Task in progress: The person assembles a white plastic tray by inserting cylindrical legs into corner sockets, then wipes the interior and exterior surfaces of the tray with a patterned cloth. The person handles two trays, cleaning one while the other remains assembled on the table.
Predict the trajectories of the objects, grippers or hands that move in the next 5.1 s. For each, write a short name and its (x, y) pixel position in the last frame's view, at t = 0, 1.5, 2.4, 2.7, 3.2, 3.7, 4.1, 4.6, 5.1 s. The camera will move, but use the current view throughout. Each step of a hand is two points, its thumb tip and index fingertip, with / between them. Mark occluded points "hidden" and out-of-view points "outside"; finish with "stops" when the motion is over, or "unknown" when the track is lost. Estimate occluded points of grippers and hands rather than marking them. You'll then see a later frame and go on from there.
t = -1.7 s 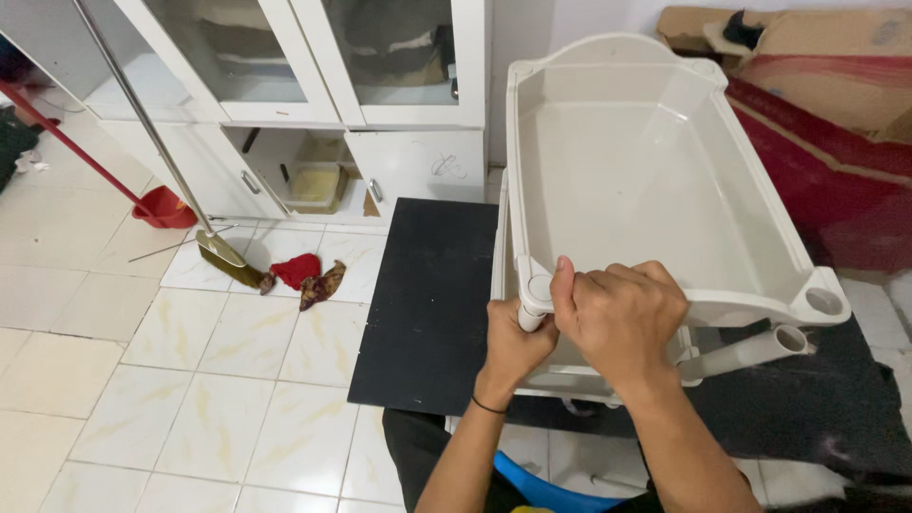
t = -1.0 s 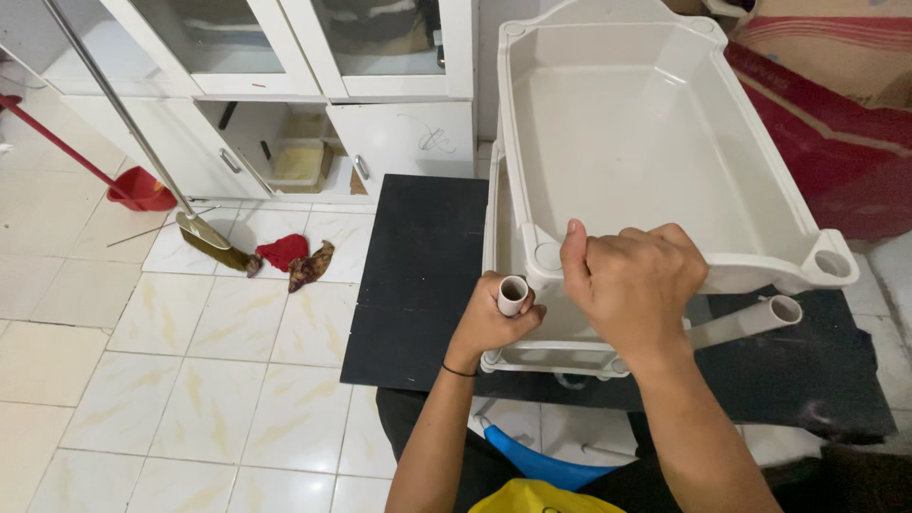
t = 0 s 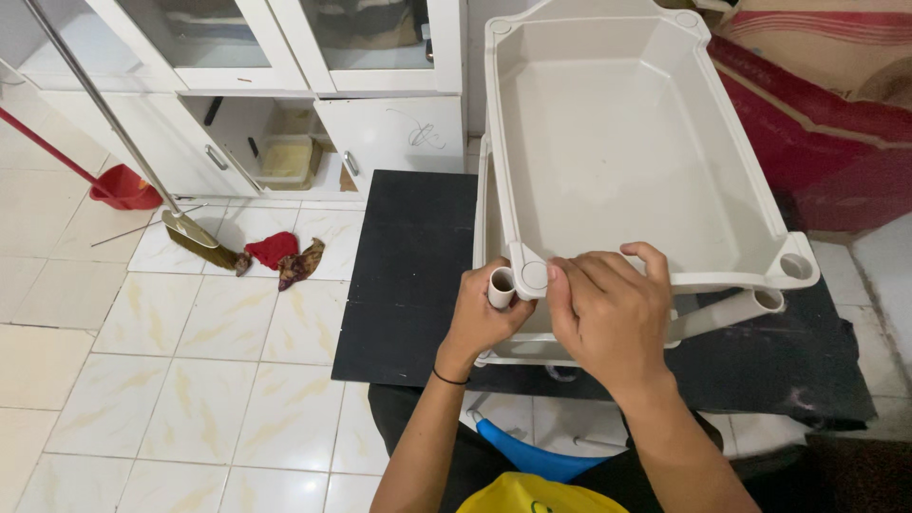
white plastic tray: (621, 150) (596, 181) (618, 172) (628, 171) (643, 166) (641, 162) (642, 162) (640, 167) (646, 170)
white tiered tray rack with tube legs: (549, 331) (541, 301) (592, 303) (600, 303) (602, 298) (611, 301) (615, 298) (622, 302) (618, 306)
left hand: (535, 295)/(519, 290) (489, 275)/(485, 266) (544, 303)/(523, 295) (563, 316)/(547, 309) (476, 299)/(450, 264) (506, 244)/(494, 241) (500, 250)/(501, 245) (503, 257)/(495, 256) (505, 251)/(502, 249)
right hand: (558, 264)/(558, 271) (610, 386)/(622, 337) (652, 343)/(724, 276) (668, 334)/(729, 270) (592, 344)/(594, 342) (490, 224)/(515, 254) (504, 217)/(516, 252) (505, 218)/(516, 248) (507, 217)/(522, 254)

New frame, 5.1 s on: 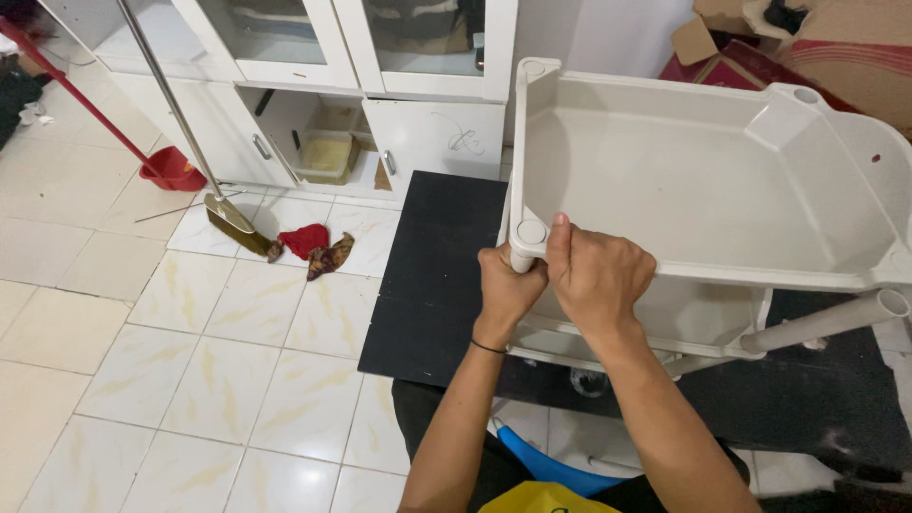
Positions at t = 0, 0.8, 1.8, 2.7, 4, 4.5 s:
white plastic tray: (705, 178) (707, 165) (706, 174) (653, 215) (672, 216) (702, 174)
white tiered tray rack with tube legs: (663, 313) (666, 303) (670, 307) (602, 305) (596, 334) (596, 334)
left hand: (548, 251)/(546, 249) (542, 249)/(539, 248) (551, 264)/(545, 270) (543, 286)/(518, 287) (464, 175)/(510, 159) (528, 238)/(530, 142)
right hand: (559, 215)/(569, 253) (568, 206)/(574, 247) (574, 207)/(584, 255) (660, 210)/(626, 236) outside/(832, 344) outside

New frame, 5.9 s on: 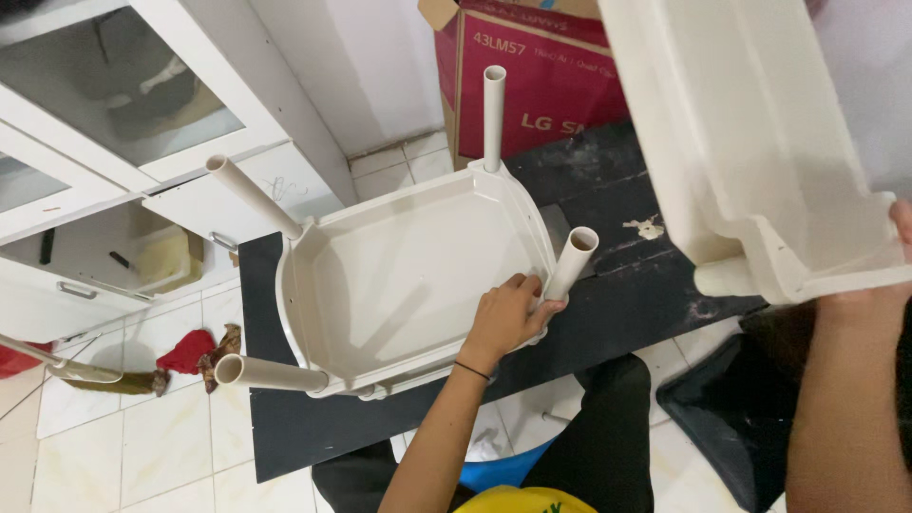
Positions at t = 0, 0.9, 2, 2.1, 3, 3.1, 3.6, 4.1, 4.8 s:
white plastic tray: (748, 143) (593, 236) (580, 251) (576, 254) (564, 267) (556, 269) (556, 269) (556, 269) (570, 249)
white tiered tray rack with tube legs: (413, 285) (358, 270) stops
brown and purple patterned cloth: hidden hidden hidden hidden hidden hidden hidden (464, 373) (583, 287)
left hand: (565, 303)/(535, 295) (547, 345)/(525, 327) (552, 331)/(538, 322) (550, 334)/(537, 327) (439, 383)/(441, 368) (428, 375)/(431, 367) (411, 386)/(417, 386) (476, 383)/(476, 376) (537, 299)/(513, 277)
right hand: (898, 209)/(869, 173) (696, 296)/(680, 284) (657, 300)/(653, 281) (658, 300)/(660, 280) (571, 346)/(576, 326) (534, 355)/(532, 340) (380, 337)/(380, 323) (528, 377)/(521, 368) (582, 313)/(577, 285)

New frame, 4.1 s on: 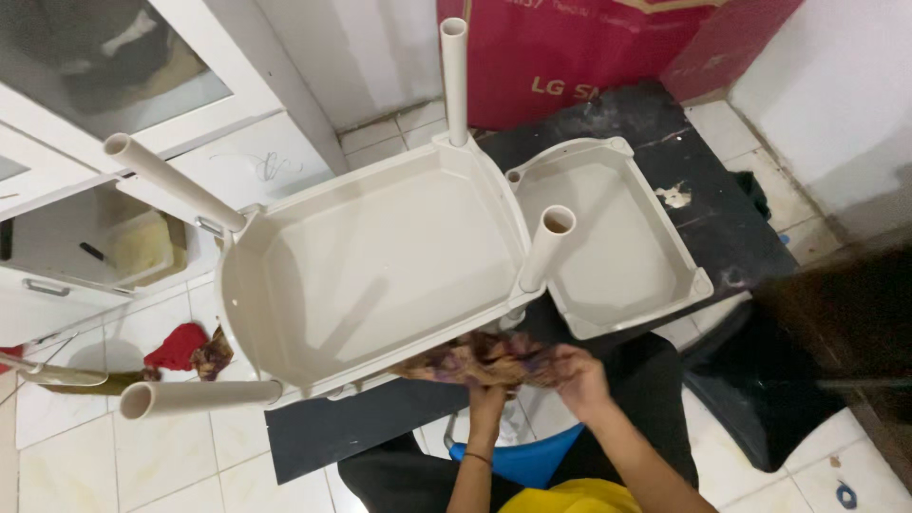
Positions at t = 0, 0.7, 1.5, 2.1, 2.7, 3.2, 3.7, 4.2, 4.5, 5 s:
white plastic tray: (606, 238) (608, 226) (613, 216) (609, 217) (606, 220) (603, 219) (614, 212) (615, 226) (597, 220) (601, 224)
brown and purple patterned cloth: (492, 362) (612, 265) (563, 231) (582, 255) (550, 210) (588, 278) (600, 275) (595, 294) (657, 286) (664, 282)
left hand: (503, 371)/(502, 363) (566, 280)/(538, 257) (551, 268)/(525, 249) (555, 272)/(526, 251) (551, 276)/(522, 252) (552, 272)/(522, 250) (574, 280)/(551, 266) (574, 299)/(548, 269) (566, 302)/(539, 269) (565, 303)/(540, 270)
right hand: (564, 365)/(556, 356) (612, 293)/(605, 263) (549, 259)/(539, 231) (570, 297)/(551, 267) (533, 236)/(525, 210) (585, 315)/(564, 299) (586, 319)/(568, 290) (587, 324)/(583, 324) (635, 309)/(627, 294) (648, 307)/(643, 295)

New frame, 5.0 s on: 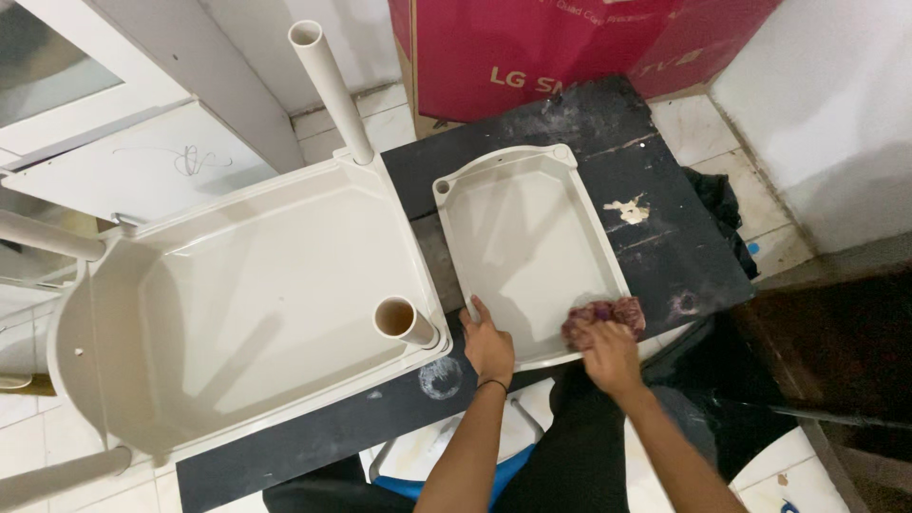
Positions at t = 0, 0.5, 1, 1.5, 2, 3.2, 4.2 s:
brown and purple patterned cloth: (604, 319) (554, 337) (573, 309) (541, 232) (521, 296) (535, 307) (516, 261)
right hand: (586, 346)/(582, 331) (518, 365)/(519, 351) (542, 350)/(558, 335) (504, 271)/(512, 232) (516, 340)/(495, 305) (529, 347)/(517, 324) (504, 304)/(503, 259)

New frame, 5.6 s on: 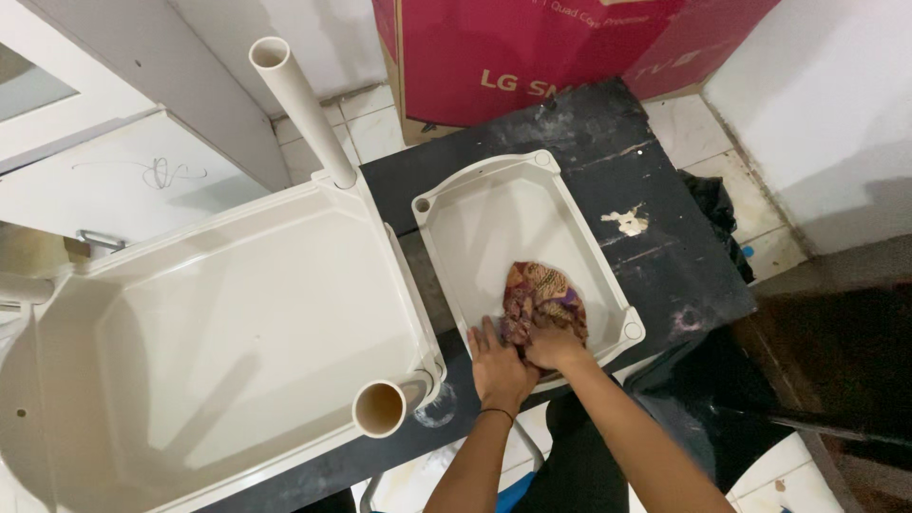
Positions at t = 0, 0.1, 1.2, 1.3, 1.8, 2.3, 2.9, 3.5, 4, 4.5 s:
white plastic tray: (522, 268) (521, 269) (514, 271) (514, 268) (524, 275) (519, 271) (527, 277) (536, 291) (538, 284) (556, 297)
brown and purple patterned cloth: (543, 304) (538, 283) (603, 290) (613, 296) (573, 233) (569, 218) (568, 289) (558, 257) (491, 240) (482, 244)
left hand: (531, 360)/(507, 343) (527, 363)/(502, 337) (522, 353)/(500, 325) (522, 353)/(501, 325) (529, 360)/(504, 329) (529, 358)/(502, 329) (521, 353)/(506, 320) (471, 281)/(445, 259) (475, 282)/(443, 263) (482, 282)/(455, 259)
right hand: (528, 346)/(528, 326) (529, 324)/(529, 307) (612, 317)/(614, 294) (611, 324)/(613, 291) (583, 245)/(574, 223) (554, 231)/(557, 204) (556, 316)/(559, 285) (542, 264)/(551, 224) (467, 263)/(466, 221) (468, 262)/(473, 228)

